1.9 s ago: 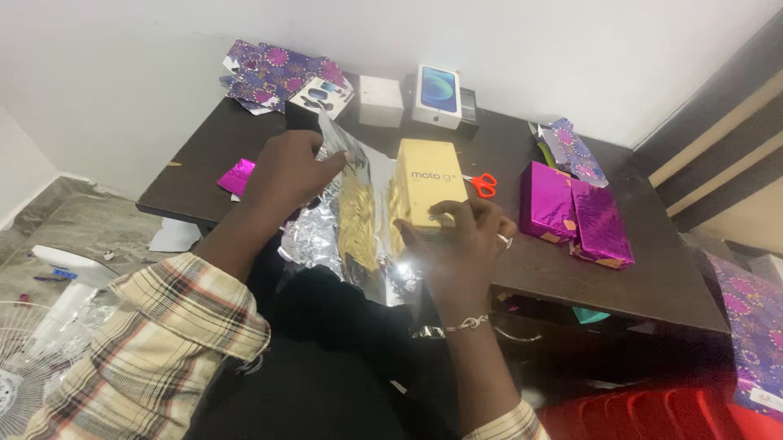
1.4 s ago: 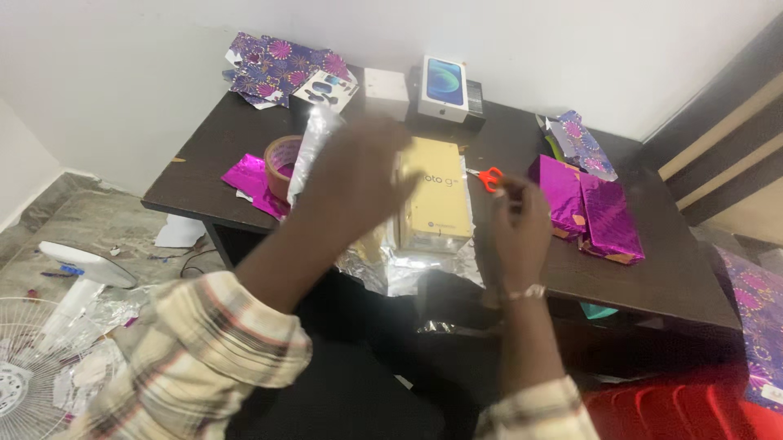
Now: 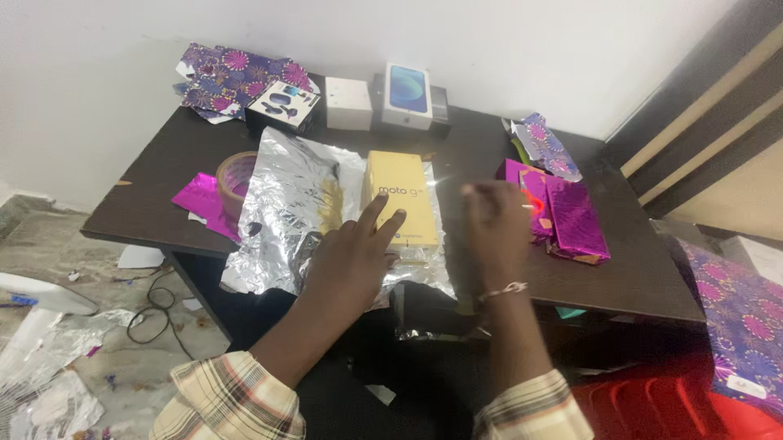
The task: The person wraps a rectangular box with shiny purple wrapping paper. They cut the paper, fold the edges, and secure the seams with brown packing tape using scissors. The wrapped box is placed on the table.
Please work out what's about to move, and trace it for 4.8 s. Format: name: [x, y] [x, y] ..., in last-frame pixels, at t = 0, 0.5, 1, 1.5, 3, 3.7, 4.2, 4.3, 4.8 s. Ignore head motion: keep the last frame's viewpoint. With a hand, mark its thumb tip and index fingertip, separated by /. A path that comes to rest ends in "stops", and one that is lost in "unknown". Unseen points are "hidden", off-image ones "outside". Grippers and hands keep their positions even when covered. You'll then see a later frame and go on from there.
yellow moto phone box: [401, 198] [402, 189] [398, 203] [412, 210] hidden hidden hidden hidden hidden
shiny purple wrapping sheet with silver backing: [313, 210] [313, 210] [324, 225] [368, 231] [413, 225] [416, 228] [406, 232] [407, 227] [396, 164]
left hand: [396, 263]/[400, 211] [385, 247]/[380, 184] [285, 221]/[242, 202] [419, 159]/[409, 120] [452, 181]/[460, 188] [449, 179]/[457, 190] [450, 178]/[456, 181] [444, 172]/[453, 181] [408, 182]/[417, 177]
right hand: [465, 189]/[476, 187] [406, 226]/[403, 201] [410, 225]/[405, 206] [415, 223]/[412, 205] [458, 202]/[450, 207] [449, 215]/[451, 210] [452, 221]/[453, 222] [453, 217]/[448, 231] [434, 193]/[459, 164]

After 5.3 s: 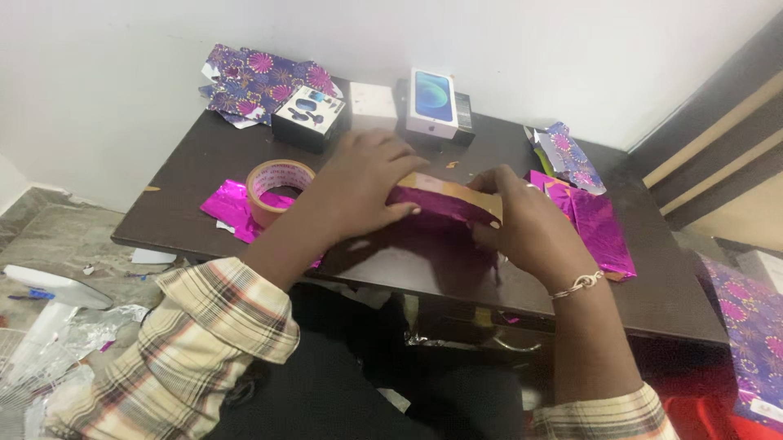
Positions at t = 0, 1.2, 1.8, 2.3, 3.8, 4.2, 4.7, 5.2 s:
shiny purple wrapping sheet with silver backing: [434, 218] [447, 215] [419, 206] [416, 207] [416, 205] [418, 210] [429, 208] [444, 212]
left hand: [414, 212]/[424, 165] [413, 195]/[406, 182] [411, 187]/[404, 173] [391, 181]/[376, 177] [410, 185]/[410, 171] [424, 151]/[425, 124] [438, 101]/[443, 112] [447, 114]/[456, 124]
right hand: [475, 235]/[482, 189] [534, 203]/[538, 196] [433, 211]/[438, 194] [426, 214]/[439, 199] [435, 202]/[435, 195] [437, 204]/[434, 195] [459, 202]/[447, 189] [539, 194]/[537, 193]

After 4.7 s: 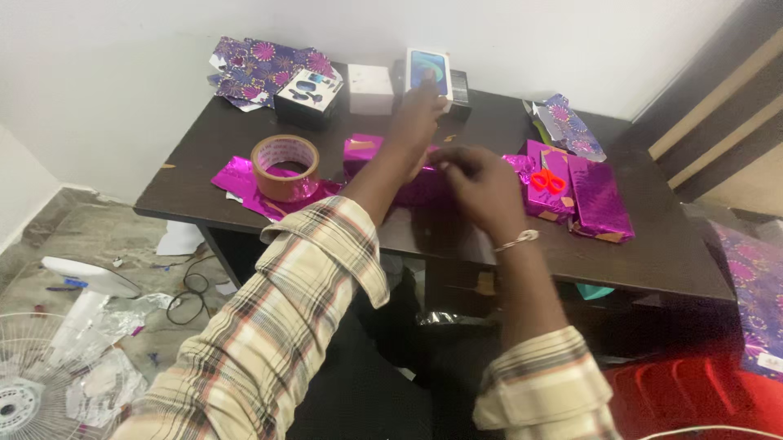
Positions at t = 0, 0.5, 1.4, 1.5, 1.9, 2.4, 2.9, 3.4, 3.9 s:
shiny purple wrapping sheet with silver backing: [422, 177] [438, 181] [436, 183] [437, 184] [474, 181] [457, 187] [433, 185] stops
roll of brown packing tape: [285, 166] [285, 166] [285, 166] [285, 166] [285, 166] [285, 162] [465, 65] [440, 88] [441, 90]
left hand: [426, 71]/[435, 85] [435, 83]/[447, 95] [445, 102]/[442, 104] [445, 108]/[443, 110] [441, 120]/[451, 107] [442, 118]/[445, 109] [433, 116]/[422, 100] [445, 118]/[446, 105] [449, 127]/[443, 111]
right hand: [448, 166]/[437, 154] [530, 158]/[529, 159] [551, 159]/[554, 155] [544, 140]/[545, 137] [352, 142]/[339, 116] [314, 170]/[299, 159] [464, 99]/[473, 95] [449, 131]/[455, 120] [465, 106]/[474, 87]

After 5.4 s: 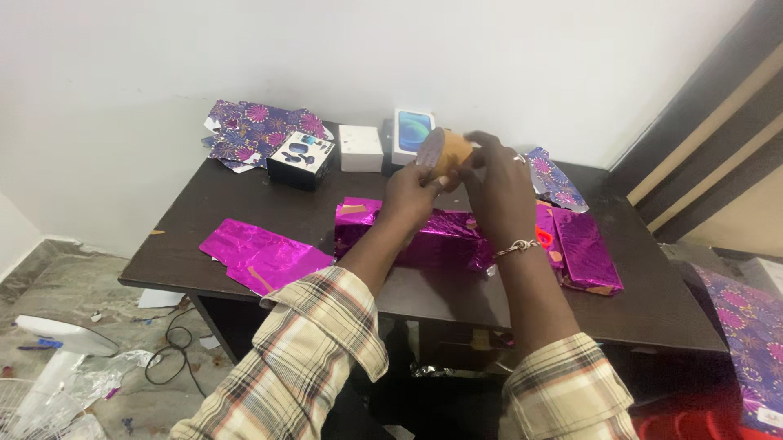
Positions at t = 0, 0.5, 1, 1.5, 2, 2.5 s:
roll of brown packing tape: [445, 156] [446, 152] [454, 178] [445, 181] [447, 185] [442, 179]
left hand: [449, 180]/[441, 176] [442, 174]/[444, 176] [453, 185]/[432, 140] [438, 192]/[439, 153] [449, 181]/[446, 156] [455, 174]/[451, 166]
right hand: [458, 167]/[469, 157] [459, 168]/[458, 167] [468, 159]/[481, 114] [455, 157]/[453, 115] [457, 165]/[462, 125] [508, 170]/[518, 164]

